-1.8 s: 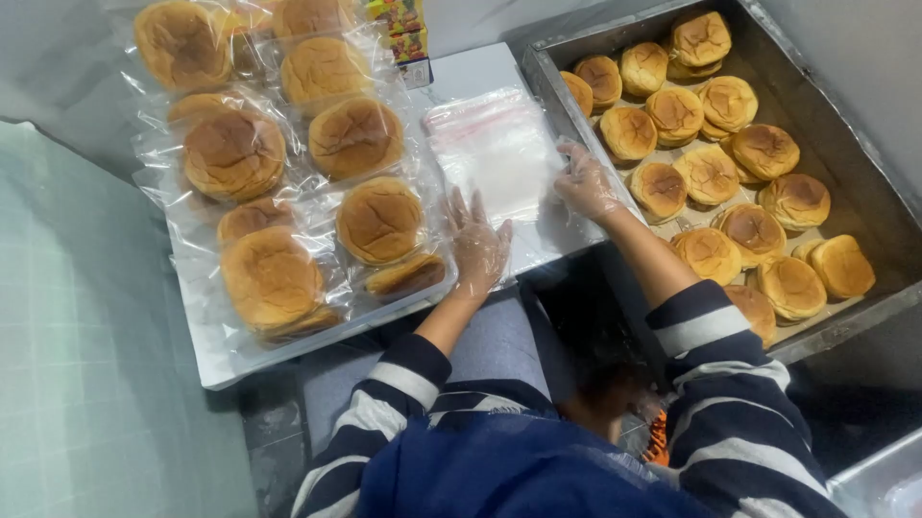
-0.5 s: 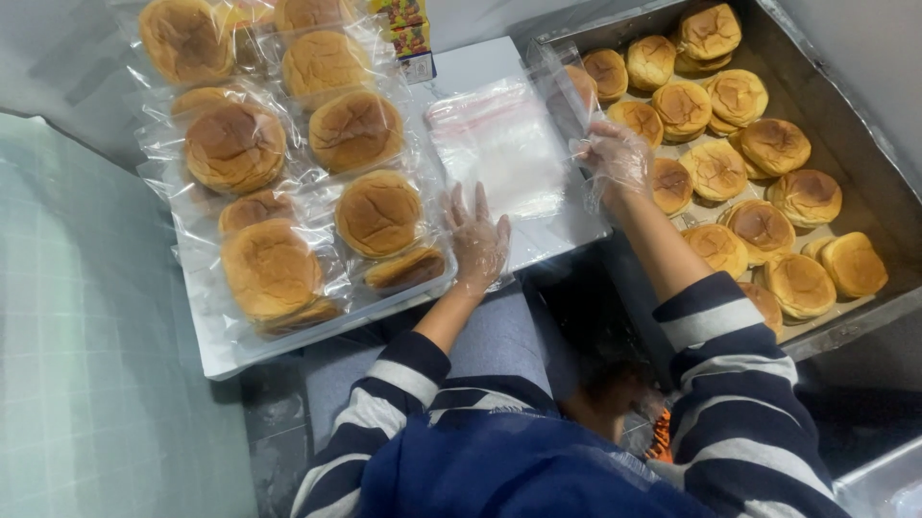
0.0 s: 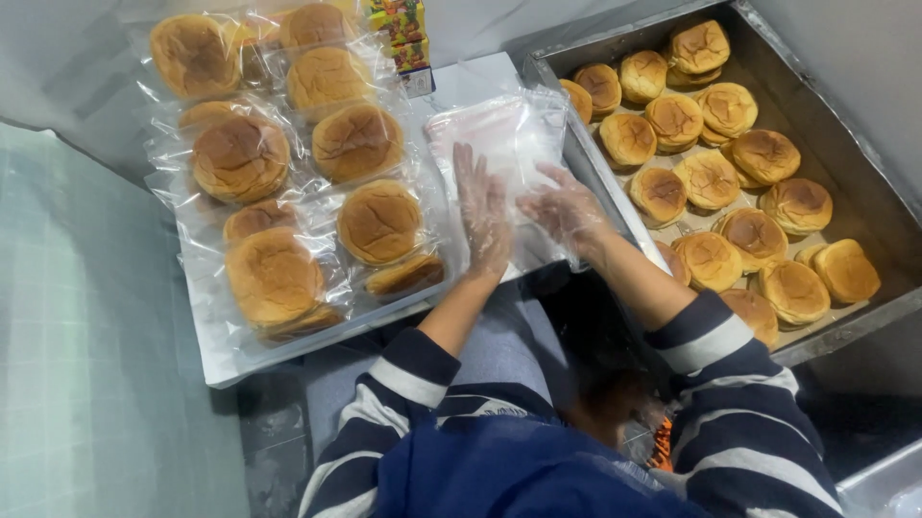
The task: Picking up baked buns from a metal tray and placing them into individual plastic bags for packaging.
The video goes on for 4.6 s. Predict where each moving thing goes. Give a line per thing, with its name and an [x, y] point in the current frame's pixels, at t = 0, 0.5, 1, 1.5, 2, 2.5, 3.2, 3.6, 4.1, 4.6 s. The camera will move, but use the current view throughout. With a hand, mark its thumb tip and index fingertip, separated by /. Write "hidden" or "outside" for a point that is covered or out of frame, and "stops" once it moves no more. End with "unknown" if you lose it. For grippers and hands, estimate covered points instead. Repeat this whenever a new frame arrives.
clear plastic bag: [530, 176] [509, 206] [515, 212] [521, 237] [518, 240] [517, 242] [522, 235] [517, 227] [509, 216] [507, 215]
left hand: [497, 176]/[453, 144] [435, 194]/[463, 172] [441, 192]/[467, 172] [475, 225]/[484, 200] [457, 223]/[470, 204] [462, 226]/[474, 203] [475, 226]/[485, 215] [472, 226]/[483, 215] [448, 206]/[468, 191] [453, 203]/[472, 195]
right hand: [536, 201]/[541, 167] [550, 178]/[547, 144] [545, 181]/[553, 177] [547, 179]/[553, 186] [547, 202]/[542, 184] [542, 190]/[545, 204] [551, 183]/[553, 188] [539, 180]/[544, 183] [538, 183]/[523, 185] [549, 193]/[551, 184]

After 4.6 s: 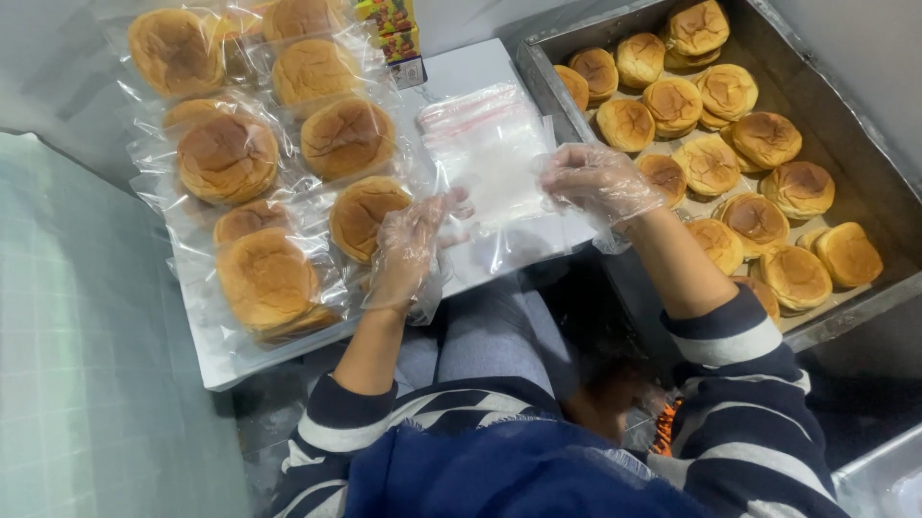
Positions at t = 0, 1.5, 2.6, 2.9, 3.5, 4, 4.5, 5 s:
clear plastic bag: [501, 209] [499, 206] [492, 228] [492, 241] [492, 264] [493, 273] stops
left hand: [445, 198]/[464, 189] [408, 182]/[437, 156] [432, 198]/[448, 161] [444, 232]/[457, 196] [438, 237]/[455, 208] [435, 226]/[459, 198] [408, 217]/[436, 213] [430, 223]/[447, 203]
right hand: [545, 184]/[546, 175] [581, 158]/[525, 156] [551, 170]/[485, 183] [534, 205]/[480, 224] [511, 221]/[464, 233] [514, 224]/[465, 250] [528, 203]/[473, 225] [529, 203]/[471, 220]

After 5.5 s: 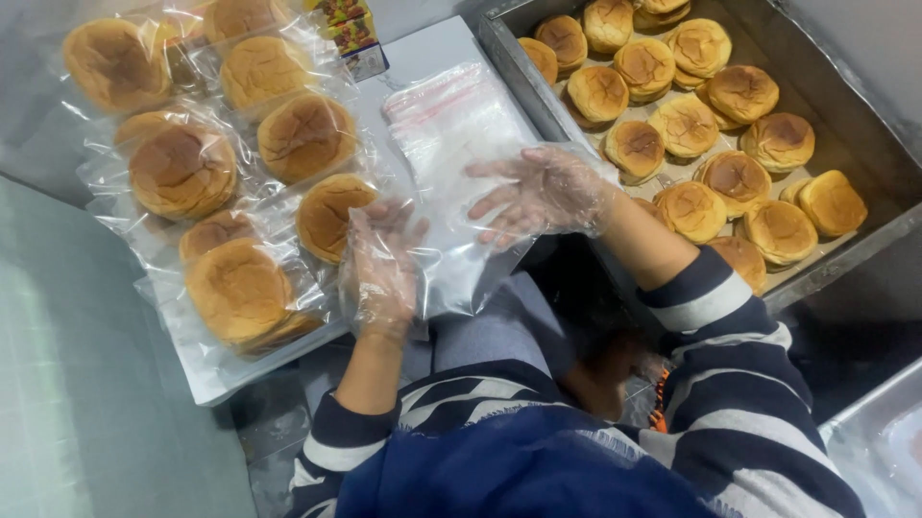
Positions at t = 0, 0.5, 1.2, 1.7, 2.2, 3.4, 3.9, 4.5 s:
clear plastic bag: [449, 252] [433, 261] [441, 245] [435, 248] [433, 249] [467, 272] [478, 274] [478, 277]
round golden bun: [536, 60] [536, 60] [536, 60] [536, 60] [536, 47] [624, 141] [627, 140] [643, 151]
left hand: [351, 215]/[383, 212] [340, 215]/[367, 218] [335, 215]/[365, 215] [319, 216]/[350, 216] [320, 220]/[350, 221] [353, 233]/[385, 235] [370, 232]/[399, 235] [369, 233]/[399, 235]
right hand: [528, 153]/[464, 173] [770, 36]/[742, 39] [643, 65]/[645, 66] [564, 68]/[556, 69] [532, 45]/[545, 59] [655, 100]/[617, 132] [665, 91]/[623, 117] [685, 111]/[664, 135]

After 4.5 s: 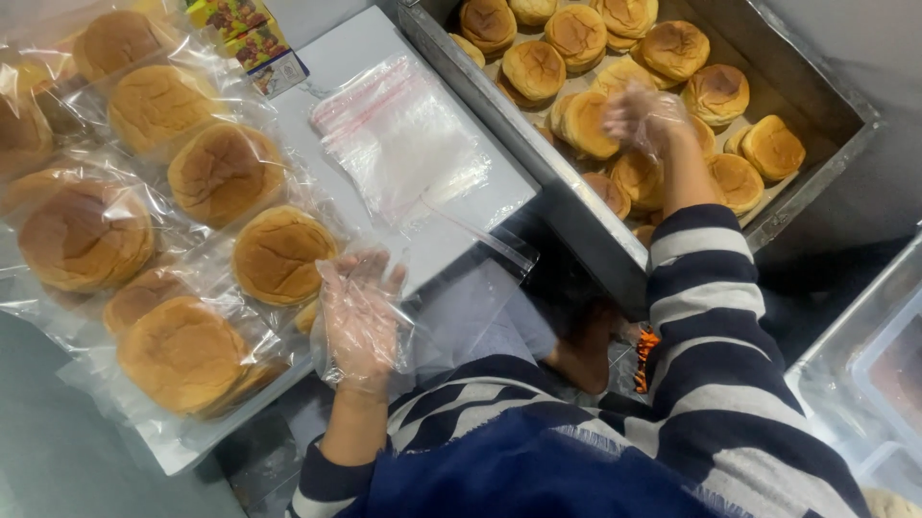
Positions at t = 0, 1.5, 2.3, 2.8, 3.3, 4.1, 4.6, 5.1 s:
clear plastic bag: [447, 291] [459, 290] [492, 290] [465, 208] stops
round golden bun: [591, 124] [597, 112] [600, 115] [599, 113] [600, 112] [616, 80] [588, 111] [588, 111]
left hand: [322, 266]/[354, 264] [343, 265]/[370, 263] [410, 252]/[429, 253] [406, 182]/[421, 177] stops
right hand: [626, 78]/[609, 105] [619, 89]/[628, 79] [652, 123]/[645, 92] [620, 83]/[610, 85] [622, 81]/[609, 87] [608, 64]/[624, 82] [620, 96]/[624, 101] [638, 113]/[662, 116]

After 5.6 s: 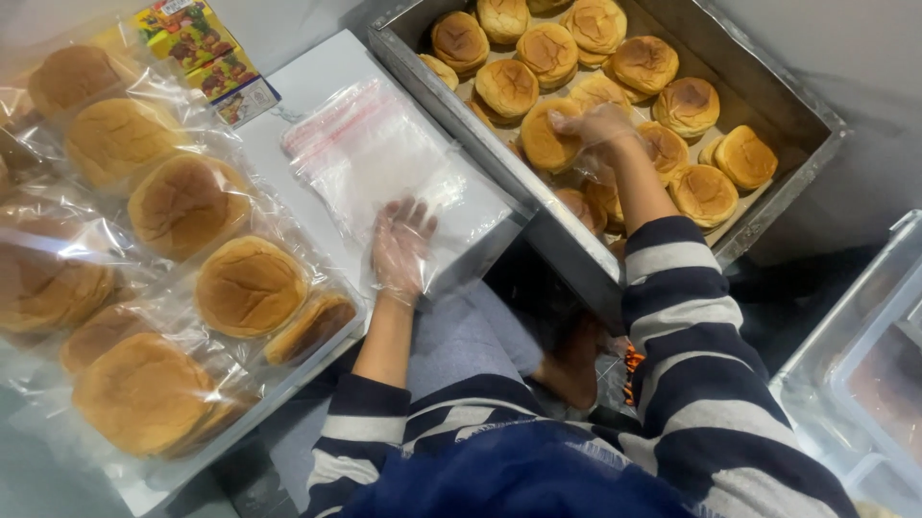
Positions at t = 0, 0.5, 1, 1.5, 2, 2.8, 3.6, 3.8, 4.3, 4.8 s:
clear plastic bag: [449, 230] [459, 225] [475, 212] [472, 211] [450, 187] [447, 168] [437, 207] [435, 202] [464, 188] [466, 173]
round golden bun: [552, 134] [553, 124] [512, 157] [489, 178] [445, 174] [444, 169] [434, 204] [437, 211] [459, 204] [451, 182]
left hand: [381, 209]/[395, 202] [391, 192]/[415, 192] [399, 180]/[421, 174] [435, 184]/[461, 179] [420, 178]/[428, 173] [402, 178]/[416, 171] [394, 200]/[395, 192] [386, 204]/[393, 199] [361, 224]/[414, 202] [452, 178]/[435, 157]
right hand: [542, 126]/[564, 126] [562, 97]/[562, 87] [523, 132]/[528, 127] [503, 150]/[513, 137] [535, 89]/[522, 110] [493, 136]/[506, 136] [483, 167]/[485, 167] [494, 163]/[496, 160] [496, 143]/[498, 152] [540, 111]/[542, 112]

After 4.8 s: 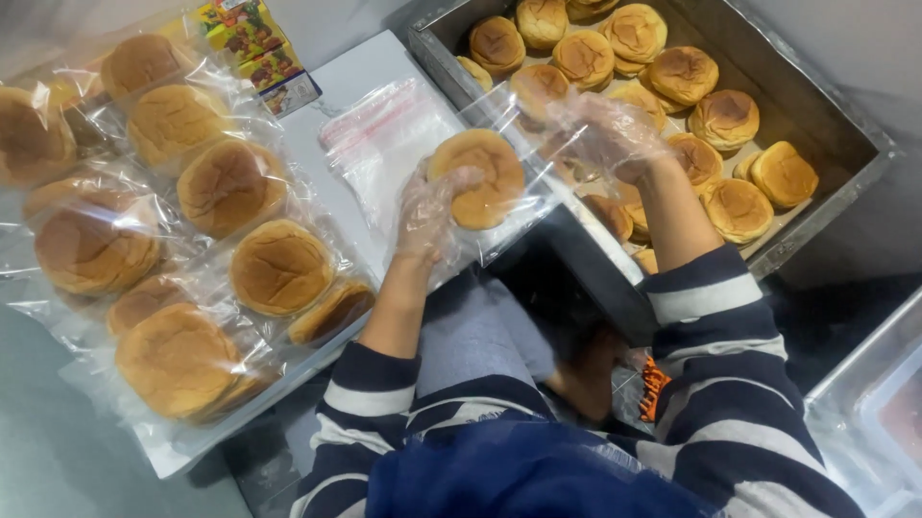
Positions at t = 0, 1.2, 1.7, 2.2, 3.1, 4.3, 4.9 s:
clear plastic bag: [490, 170] [522, 139] [491, 104] [500, 156] [484, 156] [452, 186] [445, 214]
round golden bun: [475, 178] [504, 153] [480, 122] [502, 178] [484, 177] [450, 187] [444, 213]
left hand: [475, 173]/[461, 153] [513, 134]/[494, 112] [478, 115]/[452, 107] [462, 151]/[463, 152] [428, 139]/[439, 139] [389, 155]/[397, 153] [379, 192]/[382, 178]
right hand: [568, 113]/[570, 115] [599, 150]/[613, 149] [556, 116]/[547, 115] [545, 126]/[552, 119] [546, 126]/[549, 122] [507, 143]/[511, 141] [491, 157]/[489, 163]

